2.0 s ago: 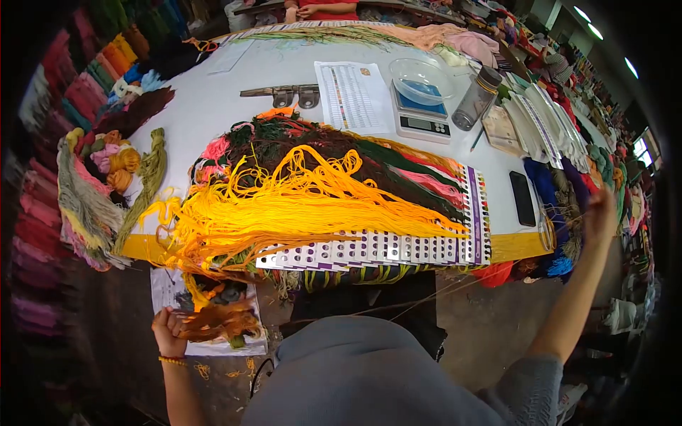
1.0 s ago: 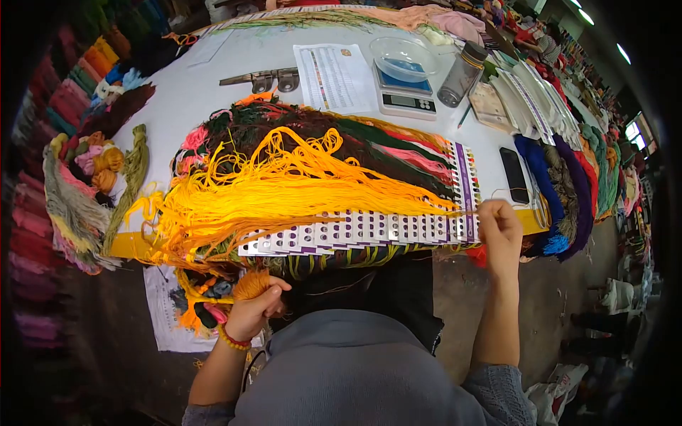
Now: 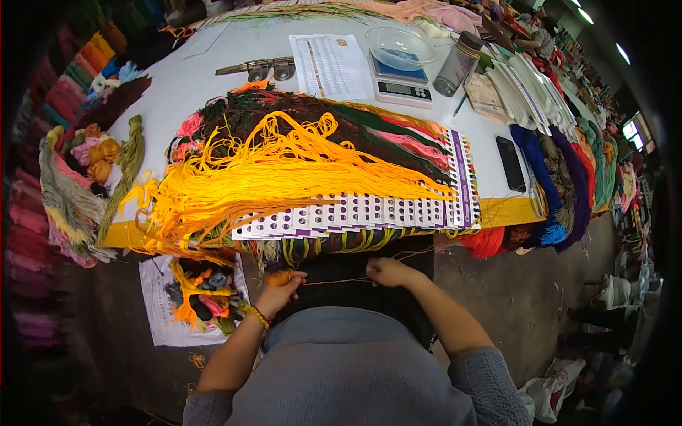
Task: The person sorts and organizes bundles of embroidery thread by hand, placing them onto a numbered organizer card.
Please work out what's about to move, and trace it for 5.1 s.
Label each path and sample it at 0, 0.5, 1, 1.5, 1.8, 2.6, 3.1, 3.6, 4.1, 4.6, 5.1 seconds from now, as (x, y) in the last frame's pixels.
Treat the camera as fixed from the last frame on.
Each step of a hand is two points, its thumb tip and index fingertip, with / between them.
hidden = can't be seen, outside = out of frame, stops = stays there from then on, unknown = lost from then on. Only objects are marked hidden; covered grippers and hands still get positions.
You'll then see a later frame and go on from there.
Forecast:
golden-brown thread skein: (279, 278) (287, 274) (328, 270) (328, 268) (326, 270) (318, 272) (317, 272) (321, 273) (304, 280) (219, 245) (254, 215)
golden-brown thread strands: (341, 280) (352, 279) (388, 264) (390, 262) (390, 262) (387, 265) (385, 265) (387, 264) (373, 274) (321, 223) (296, 212)
left hand: (299, 277)/(306, 275) (310, 275)/(316, 270) (345, 284)/(343, 269) (342, 278)/(338, 276) (344, 278)/(338, 277) (338, 286)/(338, 283) (340, 285)/(341, 282) (339, 287)/(334, 279) (324, 294)/(317, 296) (241, 249)/(258, 256) (290, 216)/(301, 205)
right hand: (369, 272)/(370, 273) (384, 266)/(385, 263) (440, 268)/(438, 270) (482, 266)/(480, 268) (490, 270)/(487, 272) (411, 277)/(407, 278) (422, 252)/(422, 249) (436, 245)/(437, 243) (414, 263)/(417, 260) (391, 200)/(396, 209) (299, 203)/(311, 209)

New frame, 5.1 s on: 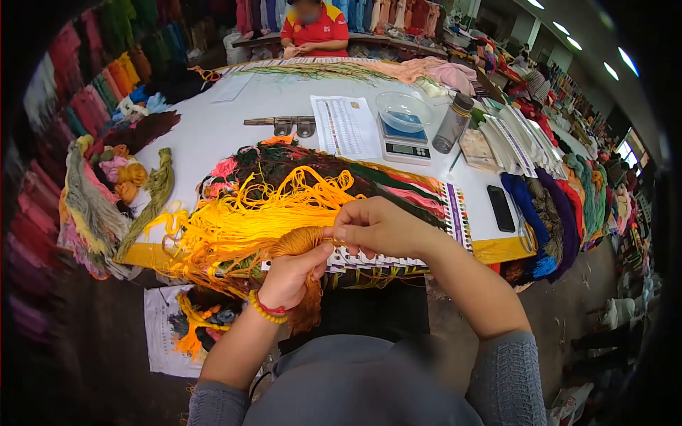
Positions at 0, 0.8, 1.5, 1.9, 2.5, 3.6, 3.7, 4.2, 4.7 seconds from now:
golden-brown thread skein: (299, 242) (302, 242) (313, 253) (295, 251) (303, 254) (188, 302) (193, 319) (185, 329) (211, 298)
golden-brown thread strands: (332, 241) hidden hidden hidden hidden (523, 88) (531, 104) (554, 93) (477, 197)
left hand: (328, 244)/(334, 237) (322, 236)/(334, 250) (341, 257)/(348, 254) (301, 242)/(326, 242) (310, 249)/(327, 231) (192, 297)/(187, 282) (176, 306)/(168, 293) (176, 315)/(173, 300) (223, 302)/(242, 287)
right hand: (337, 233)/(343, 239) (368, 262)/(363, 253) (347, 238)/(346, 243) (377, 224)/(377, 223) (335, 265)/(339, 255) (573, 24)/(569, 29) (574, 32)/(573, 39) unknown

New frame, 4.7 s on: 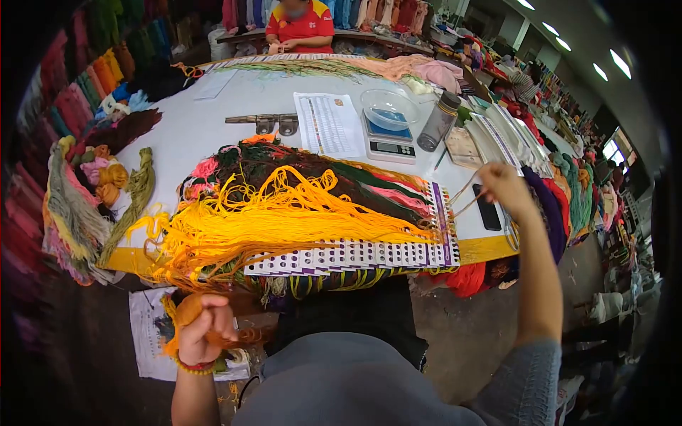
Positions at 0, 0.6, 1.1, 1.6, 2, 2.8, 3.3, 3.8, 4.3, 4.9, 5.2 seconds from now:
golden-brown thread skein: (194, 309) (313, 262) (227, 238) (307, 247) (314, 242) (304, 242) (295, 238) (316, 247) (210, 263) (281, 280) (285, 281)
golden-brown thread strands: (465, 198) (354, 268) (462, 197) (424, 229) (422, 230) (420, 232) (412, 234) (413, 238) (304, 248) hidden hidden
left hand: (206, 313)/(225, 296) (346, 266)/(347, 273) (247, 229)/(260, 223) (347, 251)/(345, 250) (351, 248)/(354, 248) (331, 245)/(334, 246) (316, 239)/(322, 239) (344, 237)/(357, 239) (180, 224)/(188, 238) (295, 267)/(317, 260) (289, 261)/(324, 262)
right hand: (476, 174)/(475, 180) (367, 268)/(368, 262) (569, 165)/(562, 171) (374, 240)/(371, 238) (362, 244)/(362, 243) (360, 252)/(362, 246) (363, 249)/(365, 247) (363, 249)/(366, 243) (347, 258)/(357, 241) (305, 284)/(302, 282) (322, 275)/(319, 276)

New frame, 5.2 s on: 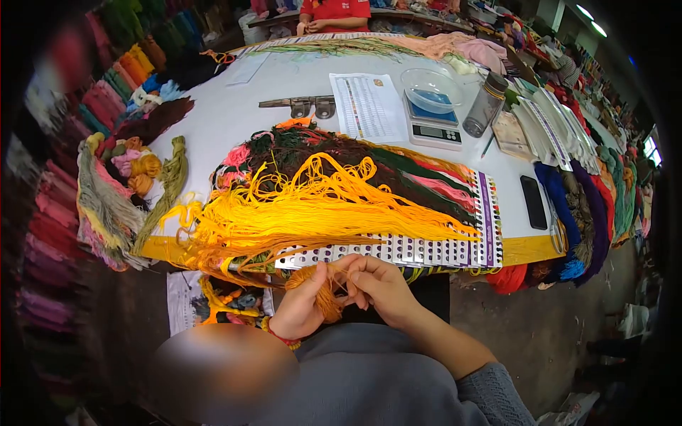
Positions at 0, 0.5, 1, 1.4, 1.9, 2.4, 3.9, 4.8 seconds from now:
golden-brown thread skein: (311, 282) (319, 280) (308, 274) (232, 296) (175, 311) (356, 244) (349, 238) (318, 251)
golden-brown thread strands: hidden hidden (346, 271) (448, 244) (589, 234) (467, 236) (462, 238) (374, 246)
left hand: (316, 263)/(355, 262) (332, 261)/(364, 258) (328, 266)/(349, 263) (199, 282)/(204, 287) (170, 294)/(178, 300) (388, 243)/(391, 255) (383, 245)/(381, 242) (320, 234)/(328, 250)
right hand: (352, 277)/(349, 278) (343, 284)/(340, 284) (359, 273)/(358, 273) (535, 200)/(534, 203) (634, 176)/(630, 182) (406, 241)/(407, 241) (412, 251)/(416, 244) (394, 258)/(406, 237)

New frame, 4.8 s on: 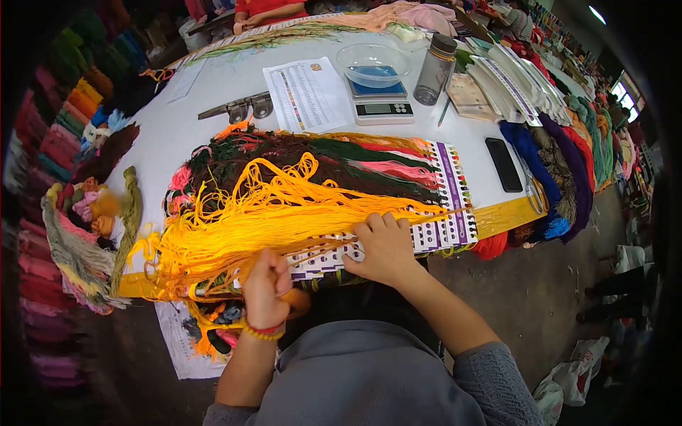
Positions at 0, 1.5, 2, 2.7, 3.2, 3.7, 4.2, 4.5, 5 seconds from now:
golden-brown thread skein: (266, 268) (266, 301) (266, 294) (189, 331) (315, 256) (332, 235) (319, 239) (320, 247) (305, 267)
golden-brown thread strands: (325, 250) (301, 252) (301, 252) hidden hidden hidden hidden hidden hidden
golden-brown thread strands: hidden (293, 285) (299, 284) (510, 221) (440, 214) (439, 212) (439, 214) (429, 220) (348, 238)
left hand: (265, 250)/(276, 265) (264, 277)/(304, 272) (284, 282)/(305, 271) (144, 318)/(152, 320) (344, 253)/(354, 249) (372, 237)/(378, 236) (355, 237)/(358, 240) (340, 235)/(353, 236) (304, 231)/(318, 242)
right hand: (351, 257)/(360, 233) (310, 295)/(309, 296) (309, 295)/(308, 294) (603, 184)/(601, 185) (380, 237)/(379, 232) (374, 241)/(382, 232) (383, 236)/(386, 230) (385, 239)/(387, 232) (365, 251)/(374, 230)

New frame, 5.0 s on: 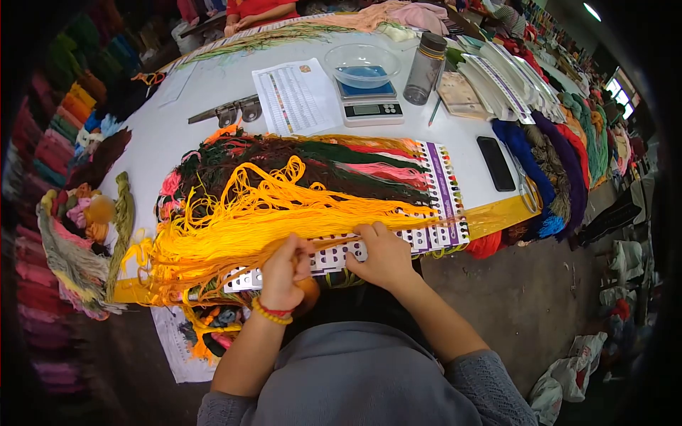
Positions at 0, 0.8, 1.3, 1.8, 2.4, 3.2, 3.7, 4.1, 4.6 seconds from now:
golden-brown thread skein: (293, 272) (274, 297) (267, 298) (270, 292) (263, 290) (264, 292) (262, 294) (263, 294) (262, 306)
golden-brown thread strands: (336, 242) (305, 250) (305, 250) hidden hidden hidden hidden hidden hidden
golden-brown thread strands: hidden hidden hidden (298, 283) (299, 290) (302, 292) (301, 295) (302, 294) (311, 300)
left hand: (291, 236)/(305, 247) (293, 294)/(311, 270) (280, 281)/(309, 266) (278, 276)/(312, 270) (288, 285)/(294, 268) (297, 292)/(294, 268) (294, 293)/(291, 269) (295, 294)/(290, 267) (261, 310)/(277, 312)
right hand: (353, 254)/(362, 233) (297, 298)/(296, 293) (304, 292)/(304, 292) (310, 288)/(308, 290) (311, 297)/(308, 294) (312, 294)/(312, 296) (311, 298)/(310, 297) (312, 300)/(312, 298) (352, 278)/(355, 284)

